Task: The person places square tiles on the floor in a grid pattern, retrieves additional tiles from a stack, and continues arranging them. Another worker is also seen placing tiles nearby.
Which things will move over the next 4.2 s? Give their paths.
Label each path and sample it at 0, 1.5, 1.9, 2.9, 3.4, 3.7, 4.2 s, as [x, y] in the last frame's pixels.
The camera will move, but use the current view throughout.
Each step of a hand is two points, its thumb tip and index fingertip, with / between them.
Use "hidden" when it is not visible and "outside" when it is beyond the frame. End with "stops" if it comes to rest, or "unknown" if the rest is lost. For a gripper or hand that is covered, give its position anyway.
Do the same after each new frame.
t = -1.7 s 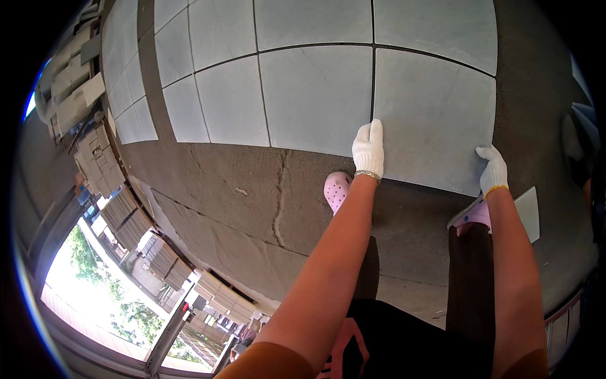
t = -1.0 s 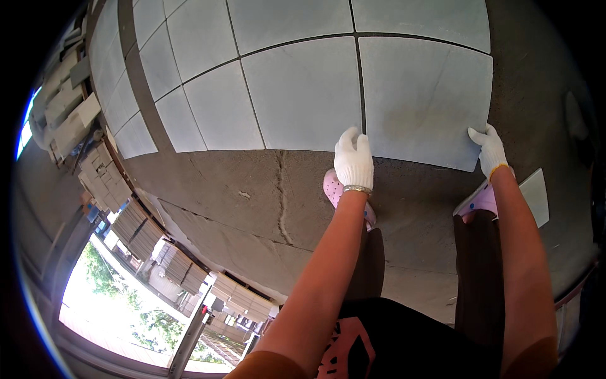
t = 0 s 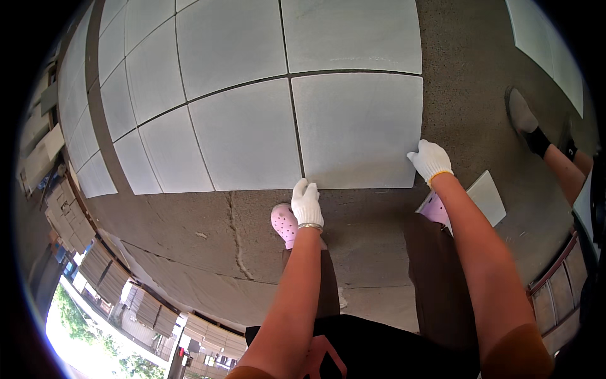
square light gray tile: [358, 131] [353, 146] stops
left hand: [312, 183]/[306, 179] [276, 259]/[273, 248] [232, 345]/[231, 339] unknown
right hand: [410, 154]/[422, 152] [458, 258]/[456, 255] [472, 326]/[471, 318] unknown

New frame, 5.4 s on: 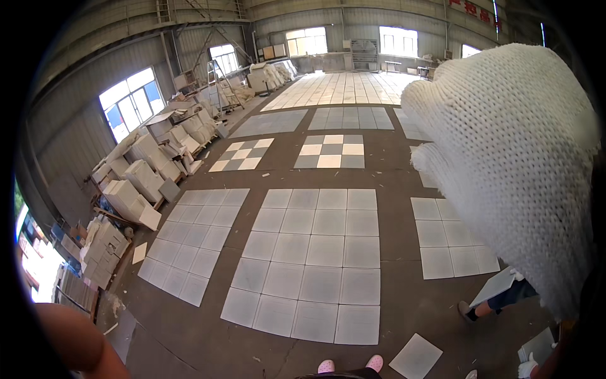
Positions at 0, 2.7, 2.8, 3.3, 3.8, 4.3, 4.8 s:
left hand: [266, 280]/[268, 251] [120, 363]/[105, 354] [195, 371]/[192, 368] outside [155, 326]/[145, 318] [189, 320]/[190, 323] [235, 355]/[232, 358]
right hand: [436, 91]/[440, 85] [364, 275]/[360, 271] [365, 301]/[369, 292] [387, 357]/[389, 357] [386, 377]/outside outside outside

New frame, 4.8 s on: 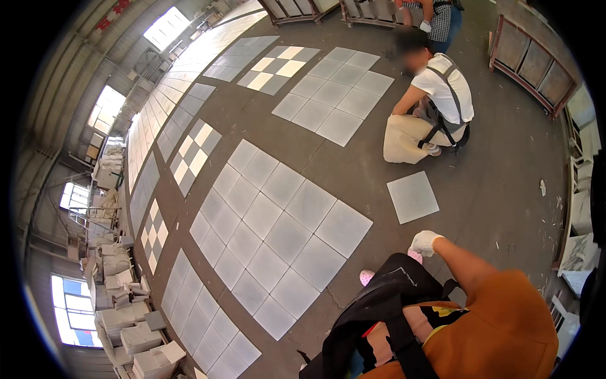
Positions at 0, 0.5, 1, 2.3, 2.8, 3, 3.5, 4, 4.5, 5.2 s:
left hand: [300, 355]/[303, 358] [323, 338]/[319, 334] [345, 321]/[345, 321] [332, 268]/[332, 271] [351, 279]/[352, 278] [365, 295]/[359, 286] [373, 285]/[373, 288] [370, 291]/[368, 292] [376, 303]/[374, 303] [381, 295]/[381, 295]
right hand: [423, 257]/[415, 253] [463, 256]/[464, 257] [478, 250]/[479, 254] [469, 230]/[470, 235] [485, 243]/[487, 245] [488, 239]/[492, 238] [489, 224]/[492, 225] [489, 221]/[488, 224] [480, 228]/[479, 231] [484, 221]/[484, 223]

